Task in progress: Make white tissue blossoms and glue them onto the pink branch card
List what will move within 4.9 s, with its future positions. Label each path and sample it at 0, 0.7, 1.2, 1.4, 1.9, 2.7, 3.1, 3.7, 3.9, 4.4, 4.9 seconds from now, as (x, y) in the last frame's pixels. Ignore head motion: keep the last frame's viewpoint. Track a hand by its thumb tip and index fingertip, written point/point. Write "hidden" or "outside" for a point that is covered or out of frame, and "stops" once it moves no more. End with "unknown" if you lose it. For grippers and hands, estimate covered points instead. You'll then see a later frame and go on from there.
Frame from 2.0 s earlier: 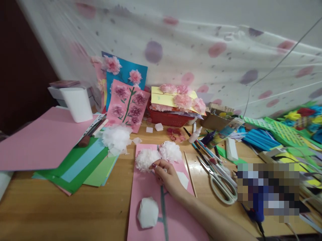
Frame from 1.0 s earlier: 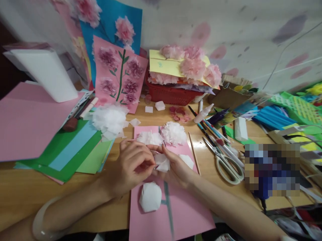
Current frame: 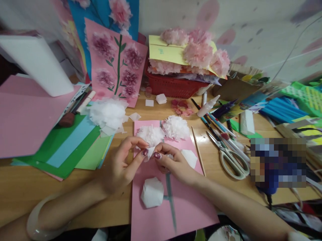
stack of white tissue squares: (151, 153) (151, 156) (150, 151) (153, 154) hidden hidden (158, 165) (160, 164) (161, 164) (163, 163) hidden
thin layered white tissue square: hidden hidden (141, 144) (130, 133) (134, 137) (141, 144) (147, 154) (152, 149) (152, 149) (153, 151) (153, 153)
left hand: (143, 152)/(145, 145) (143, 154)/(150, 149) (133, 141)/(136, 137) (123, 131)/(124, 128) (135, 145)/(140, 141) (133, 142)/(137, 136) (141, 152)/(145, 142) (149, 155)/(146, 142) (148, 151)/(148, 151) (146, 151)/(146, 154) (146, 154)/(146, 158)
right hand: (155, 153)/(155, 158) (155, 153)/(157, 160) (158, 151)/(158, 156) (160, 155)/(158, 158) (120, 116)/(120, 122) (149, 149)/(158, 161) (150, 152)/(150, 165) (152, 152)/(158, 162) (151, 153)/(157, 163) (158, 152)/(156, 161) (157, 153)/(159, 161)

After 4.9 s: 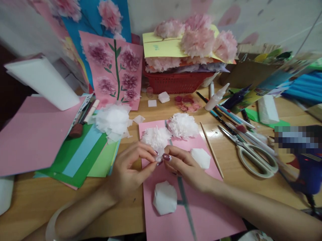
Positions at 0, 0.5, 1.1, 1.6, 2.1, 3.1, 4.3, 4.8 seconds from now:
thin layered white tissue square: (159, 157) (158, 154) (158, 157) (158, 152) (158, 151) (158, 153) (154, 151) (159, 153)
translucent white tissue square: hidden hidden hidden hidden hidden hidden (145, 165) (141, 160)
left hand: (153, 158)/(153, 163) (153, 158)/(151, 156) (158, 161)/(154, 155) (150, 149)/(150, 151) (143, 149)/(148, 143) (144, 153)/(157, 151) (141, 143)/(137, 127) (156, 154)/(152, 159)
right hand: (164, 157)/(167, 165) (164, 156)/(164, 162) (161, 157)/(165, 165) (160, 158)/(165, 163) (162, 157)/(167, 162) (160, 156)/(163, 160) (161, 156)/(163, 160) (164, 156)/(160, 161)

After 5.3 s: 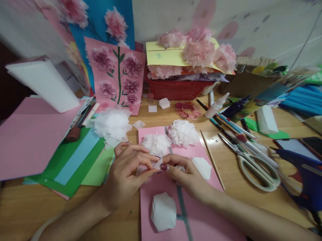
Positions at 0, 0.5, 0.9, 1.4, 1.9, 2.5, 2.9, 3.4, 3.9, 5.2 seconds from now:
stack of white tissue squares: (180, 169) (177, 170) (178, 169) (179, 169) (176, 171) (172, 175) (173, 176) (170, 175) (171, 176) (170, 172)
translucent white tissue square: (136, 164) (133, 158) (133, 158) (133, 158) (133, 158) (133, 158) (133, 158) (133, 158) hidden hidden
translucent white tissue square: hidden (145, 174) (142, 175) (116, 178) (117, 167) (119, 152) (119, 152) (119, 152) hidden hidden
left hand: (157, 167)/(150, 170) (145, 155)/(146, 149) (139, 146)/(140, 134) (129, 165)/(129, 169) (123, 138)/(123, 129) (167, 179)/(168, 177) (165, 175)/(168, 178) (115, 130)/(116, 123) (164, 181)/(156, 184) (150, 163)/(139, 168)
right hand: (161, 165)/(160, 170) (159, 169)/(161, 173) (160, 167)/(162, 171) (161, 163)/(160, 168) (164, 159)/(161, 165) (166, 151)/(154, 155) (165, 151)/(156, 155) (167, 150)/(154, 157) (169, 151)/(153, 155) (162, 160)/(160, 159)

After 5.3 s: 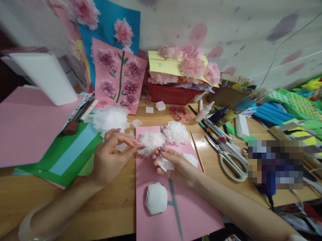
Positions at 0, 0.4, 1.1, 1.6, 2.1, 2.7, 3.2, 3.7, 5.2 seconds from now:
stack of white tissue squares: (166, 163) (167, 168) hidden hidden hidden (144, 134) (155, 158) stops
translucent white tissue square: (143, 149) (127, 131) (134, 140) (129, 136) (123, 130) (124, 126) hidden hidden hidden
left hand: (140, 143)/(132, 145) (128, 127)/(125, 125) (134, 133)/(128, 135) (130, 131)/(128, 129) (117, 124)/(116, 121) (102, 120)/(100, 114) (145, 153)/(145, 151) (147, 152)/(145, 151) (141, 146)/(140, 150)
right hand: (159, 151)/(157, 152) (159, 154)/(158, 159) (154, 153)/(158, 155) (133, 146)/(130, 146) (132, 136)/(131, 142) (138, 118)/(133, 124) (157, 137)/(142, 139) (158, 138)/(143, 141) (154, 144)/(142, 144)

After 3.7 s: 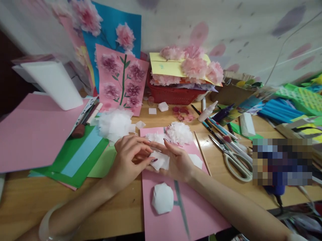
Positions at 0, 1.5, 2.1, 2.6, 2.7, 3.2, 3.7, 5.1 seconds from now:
stack of white tissue squares: (160, 161) (160, 160) (158, 160) (159, 157) (159, 158) (157, 157) (159, 155) (165, 150)
left hand: (152, 154)/(150, 153) (146, 148)/(145, 152) (143, 147)/(140, 153) (142, 145)/(137, 144) (142, 144)/(136, 143) (135, 137)/(133, 132) (147, 148)/(144, 141) (144, 150)/(147, 148)
right hand: (162, 140)/(148, 143) (159, 146)/(148, 146) (155, 158)/(147, 149) (156, 158)/(151, 152) (156, 160)/(150, 151) (154, 154)/(153, 151) (157, 146)/(157, 151) (165, 139)/(169, 150)

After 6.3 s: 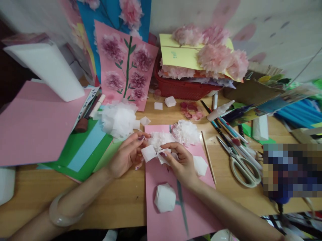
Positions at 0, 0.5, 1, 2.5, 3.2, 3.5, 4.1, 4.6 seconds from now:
small white tissue piece: (148, 153) (152, 155) (153, 161) (148, 150) (157, 155) (160, 151) stops
left hand: (146, 138)/(149, 138) (160, 158)/(157, 155) (159, 155)/(156, 159) (148, 142)/(147, 141) (158, 160)/(160, 151) (151, 157)/(164, 150) (150, 154)/(157, 152) (154, 156)/(156, 149)
right hand: (163, 151)/(162, 149) (164, 150)/(165, 151) (164, 152)/(164, 153) (166, 149)/(160, 147) (162, 154)/(163, 158) (161, 160)/(163, 154) (162, 152)/(161, 155) (163, 151)/(161, 153)

